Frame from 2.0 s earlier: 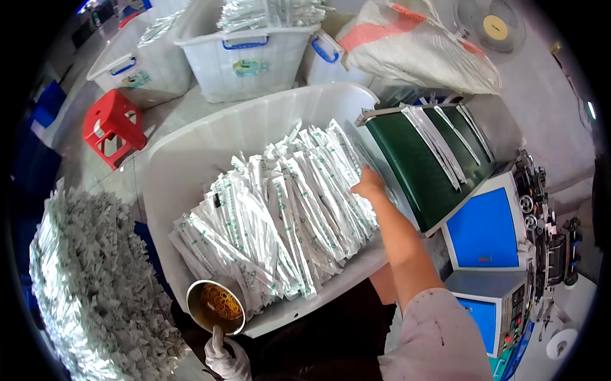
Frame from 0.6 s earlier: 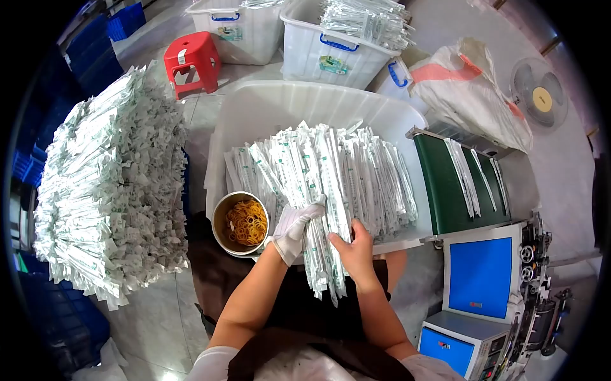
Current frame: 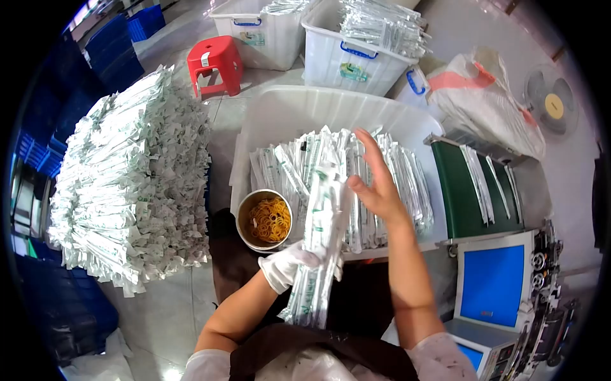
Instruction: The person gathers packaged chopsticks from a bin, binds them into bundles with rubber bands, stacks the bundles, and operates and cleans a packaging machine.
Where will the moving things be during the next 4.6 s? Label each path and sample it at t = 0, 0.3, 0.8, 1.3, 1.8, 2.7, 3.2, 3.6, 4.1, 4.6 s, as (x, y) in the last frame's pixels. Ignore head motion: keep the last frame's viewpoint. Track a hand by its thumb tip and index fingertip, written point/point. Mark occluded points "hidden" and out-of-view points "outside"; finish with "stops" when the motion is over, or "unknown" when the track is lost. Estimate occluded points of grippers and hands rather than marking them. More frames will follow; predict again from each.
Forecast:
bundle of white wrapped chopsticks: (320, 243) (307, 271) (254, 262) (233, 272) (240, 268) (292, 280) (313, 317) (323, 326) (297, 296) (286, 144)
yellow rubber band: hidden hidden hidden hidden (260, 248) (335, 235) hidden hidden hidden hidden
left hand: (314, 264)/(343, 246) (310, 274)/(339, 265) (263, 266)/(275, 252) (236, 272)/(245, 246) (257, 266)/(257, 253) (287, 298)/(318, 279) (321, 339)/(351, 317) (341, 336)/(353, 325) (308, 314)/(325, 303) (261, 231)/(256, 182)
right hand: (345, 176)/(358, 137) (325, 209)/(294, 219) (249, 195)/(241, 197) (272, 232)/(272, 232) (259, 251)/(263, 244) (338, 235)/(338, 207) (327, 307)/(320, 278) (341, 313)/(339, 304) (300, 278)/(287, 236) (281, 207)/(281, 182)

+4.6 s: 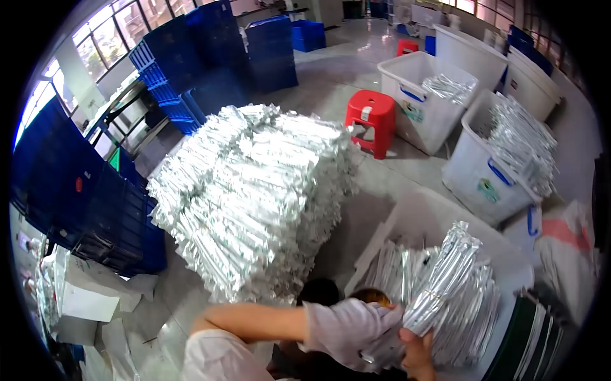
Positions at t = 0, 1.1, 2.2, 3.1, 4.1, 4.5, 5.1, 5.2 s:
bundle of white wrapped chopsticks: (432, 293) (235, 83) (301, 127) hidden hidden hidden hidden hidden
left hand: (384, 352)/(399, 315) (243, 111)/(240, 106) (261, 102)/(258, 103) (422, 290)/(423, 280) (441, 373)/(442, 370) (463, 347)/(459, 345) (494, 312)/(494, 311) (480, 313)/(482, 311)
right hand: (400, 333)/(407, 308) (248, 98)/(247, 77) (264, 138)/(281, 120) (471, 316)/(486, 317) (461, 322)/(478, 321) (462, 325)/(478, 321) (469, 337)/(493, 320) (469, 334)/(487, 321)

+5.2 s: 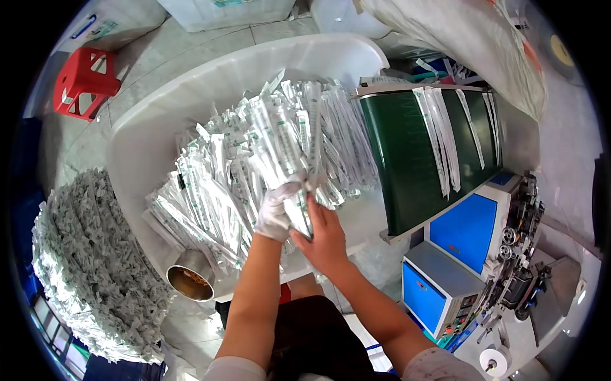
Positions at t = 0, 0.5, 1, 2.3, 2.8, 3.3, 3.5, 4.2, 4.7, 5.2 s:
bundle of white wrapped chopsticks: (285, 162) (258, 212) (230, 262) (208, 360) (176, 348) (167, 342) (169, 341) hidden hidden hidden
left hand: (292, 188)/(300, 176) (259, 216)/(268, 203) (232, 278)/(241, 243) (201, 361)/(213, 334) (164, 349)/(169, 323) (153, 345)/(159, 319) (158, 340)/(161, 326) unknown
right hand: (297, 229)/(312, 196) (294, 171)/(293, 172) (313, 177)/(323, 169) (176, 329)/(187, 326) (200, 281)/(202, 279) (193, 284)/(193, 281) (165, 317)/(160, 313) unknown

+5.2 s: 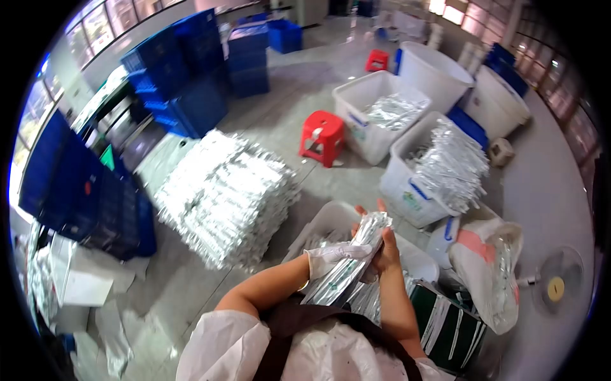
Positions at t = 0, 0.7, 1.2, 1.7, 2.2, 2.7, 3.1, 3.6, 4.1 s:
bundle of white wrapped chopsticks: (347, 261) (294, 195) (261, 169) (260, 173) (258, 169) (258, 169) (258, 169) hidden hidden
left hand: (360, 256)/(367, 262) (262, 166)/(259, 168) (242, 167)/(241, 163) (249, 157)/(249, 155) (219, 171)/(219, 165) (203, 221)/(191, 220) (197, 234)/(187, 238) (313, 262)/(312, 245) (393, 362)/(398, 352)
right hand: (391, 228)/(373, 203) (286, 186)/(296, 182) (248, 170)/(254, 159) (275, 168)/(285, 172) (278, 168)/(291, 167) (278, 181)/(292, 174) (300, 271)/(312, 256) (331, 359)/(343, 362) outside

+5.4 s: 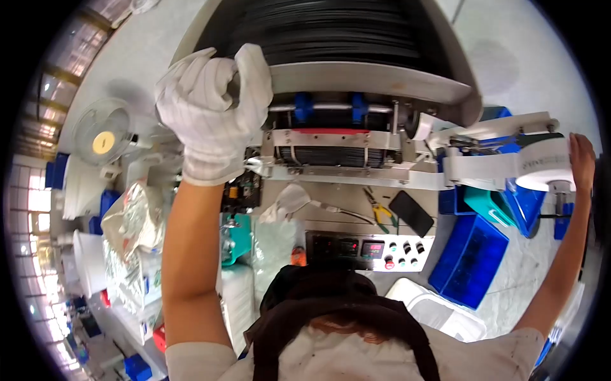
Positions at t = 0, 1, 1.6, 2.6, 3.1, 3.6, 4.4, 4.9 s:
left hand: (248, 51)/(238, 83) (205, 70)/(206, 92) (200, 58)/(203, 44) (143, 129)/(150, 127) (206, 125)/(209, 134) (213, 125)/(212, 131) (204, 143)/(205, 140) (212, 141)/(220, 144)
right hand: (573, 138)/(573, 133) (484, 197)/(483, 185) (390, 265)/(391, 263) (351, 219)/(361, 208) (271, 271)/(278, 270) (265, 264)/(269, 266) (199, 171)/(206, 172) (208, 132)/(214, 127)

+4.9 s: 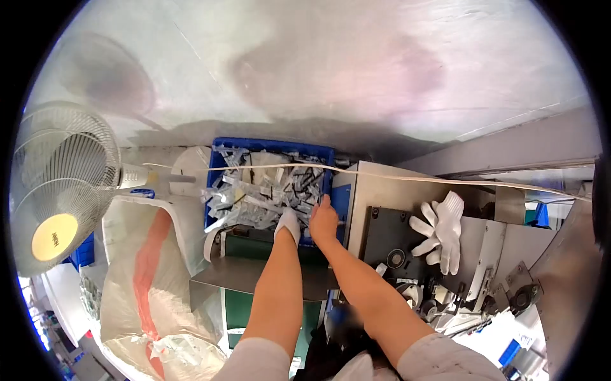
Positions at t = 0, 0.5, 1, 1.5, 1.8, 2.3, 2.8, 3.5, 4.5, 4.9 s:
thin black stick: hidden hidden hidden hidden hidden hidden (511, 279) (482, 327) (436, 321) (443, 323)
left hand: (292, 203)/(302, 206) (298, 220)/(309, 221) (291, 224)/(299, 224) (288, 220)/(296, 215) (398, 269)/(388, 258) (418, 317)/(402, 304) (367, 361)/(350, 348) (416, 371)/(405, 367) (364, 371)/(354, 368) (343, 362)/(337, 357)
right hand: (314, 207)/(325, 196) (317, 203)/(324, 194) (315, 192)/(317, 193) (420, 349)/(418, 341) (482, 324)/(492, 316) (500, 293)/(509, 286) (512, 280)/(509, 281) (484, 326)/(482, 319) (449, 297)/(444, 303) (465, 304)/(458, 305)

